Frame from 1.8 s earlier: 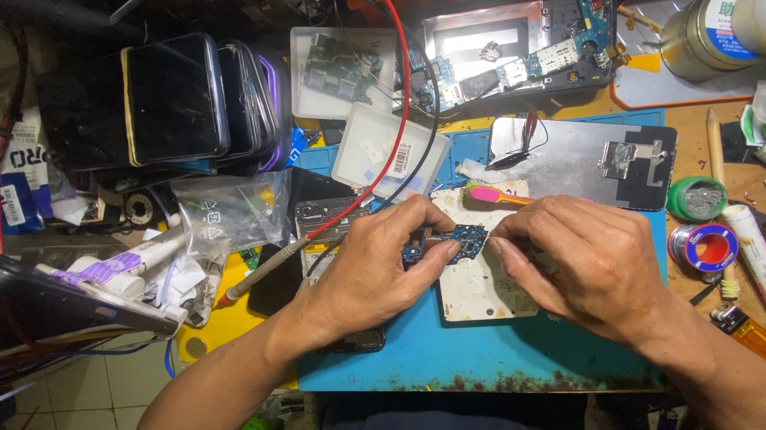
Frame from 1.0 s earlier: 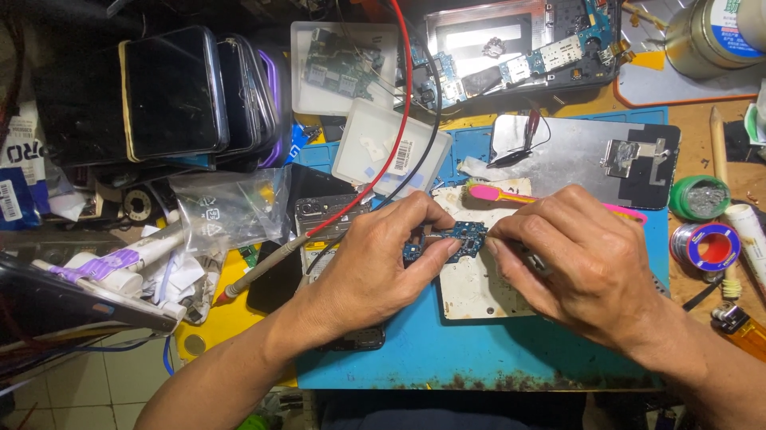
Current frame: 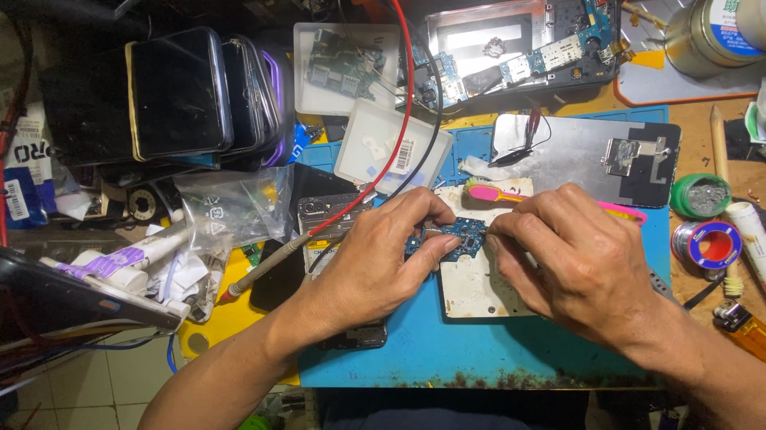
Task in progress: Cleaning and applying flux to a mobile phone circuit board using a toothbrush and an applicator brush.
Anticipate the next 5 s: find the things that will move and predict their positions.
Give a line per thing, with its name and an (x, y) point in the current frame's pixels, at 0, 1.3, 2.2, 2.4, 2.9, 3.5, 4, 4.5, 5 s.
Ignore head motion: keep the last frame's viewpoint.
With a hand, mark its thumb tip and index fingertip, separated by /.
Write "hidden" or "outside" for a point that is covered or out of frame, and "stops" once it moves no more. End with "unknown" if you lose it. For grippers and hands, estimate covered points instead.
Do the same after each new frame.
yellow-handled scraper tool: hidden hidden (498, 231) (495, 233) (550, 206) (623, 169) stops
flat metal cutter blade: hidden hidden hidden hidden hidden (658, 298) (658, 298) (658, 298) (700, 297)
left hand: (452, 238)/(443, 228) (455, 239)/(445, 230) (460, 246)/(454, 217) (459, 237)/(460, 218) (462, 251)/(452, 222) (463, 254)/(463, 206) (465, 256)/(471, 206) (467, 255)/(475, 212) (466, 252)/(466, 208)
right hand: (496, 230)/(502, 228) (497, 238)/(508, 234) (509, 237)/(513, 229) (510, 242)/(513, 234) (591, 182)/(593, 169) (666, 317)/(682, 284) (622, 347)/(634, 327) (598, 291)/(623, 282) (677, 282)/(676, 264)

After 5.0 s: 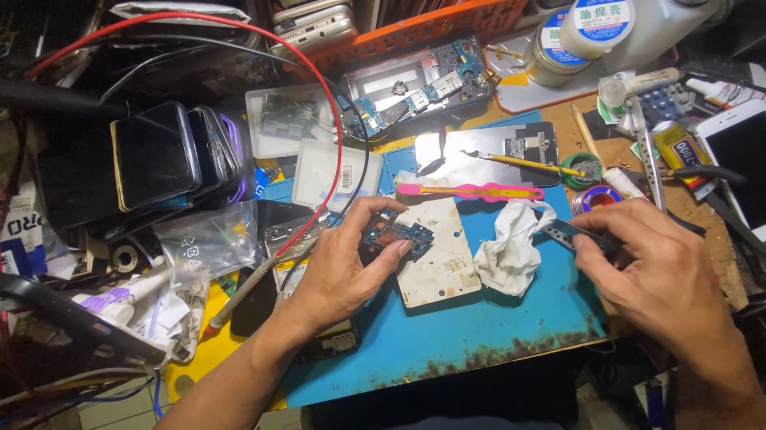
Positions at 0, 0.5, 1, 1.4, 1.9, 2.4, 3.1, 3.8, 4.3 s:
small blue phone circuit board: (397, 235) (398, 236) (396, 236) (383, 227) stops
flat metal cutter blade: (572, 235) (554, 236) (490, 226) (426, 205) (441, 203) (433, 209) (412, 215) stops
left hand: (406, 245)/(401, 211) (407, 247)/(402, 212) (405, 246)/(402, 211) (393, 234)/(391, 182) (395, 232)/(386, 191) (392, 228)/(389, 178) (393, 232)/(383, 197) stops
right hand: (579, 240)/(575, 226) (567, 242)/(577, 241) (517, 222)/(540, 193) (453, 203)/(463, 182) (473, 214)/(474, 199) (456, 233)/(443, 216) (426, 227)/(431, 220) (430, 225)/(431, 219) (437, 224)/(433, 223)

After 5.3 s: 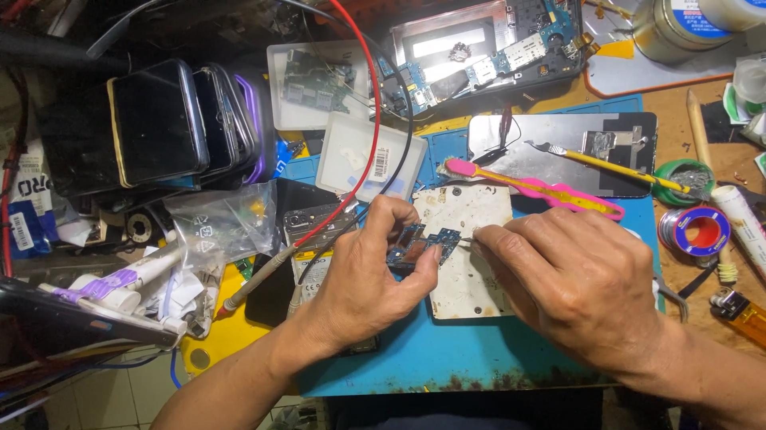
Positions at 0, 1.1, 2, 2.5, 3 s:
small blue phone circuit board: (420, 246) (420, 246) (428, 227) stops
left hand: (434, 254)/(412, 229) (433, 253)/(410, 233) (436, 237)/(428, 188) stops

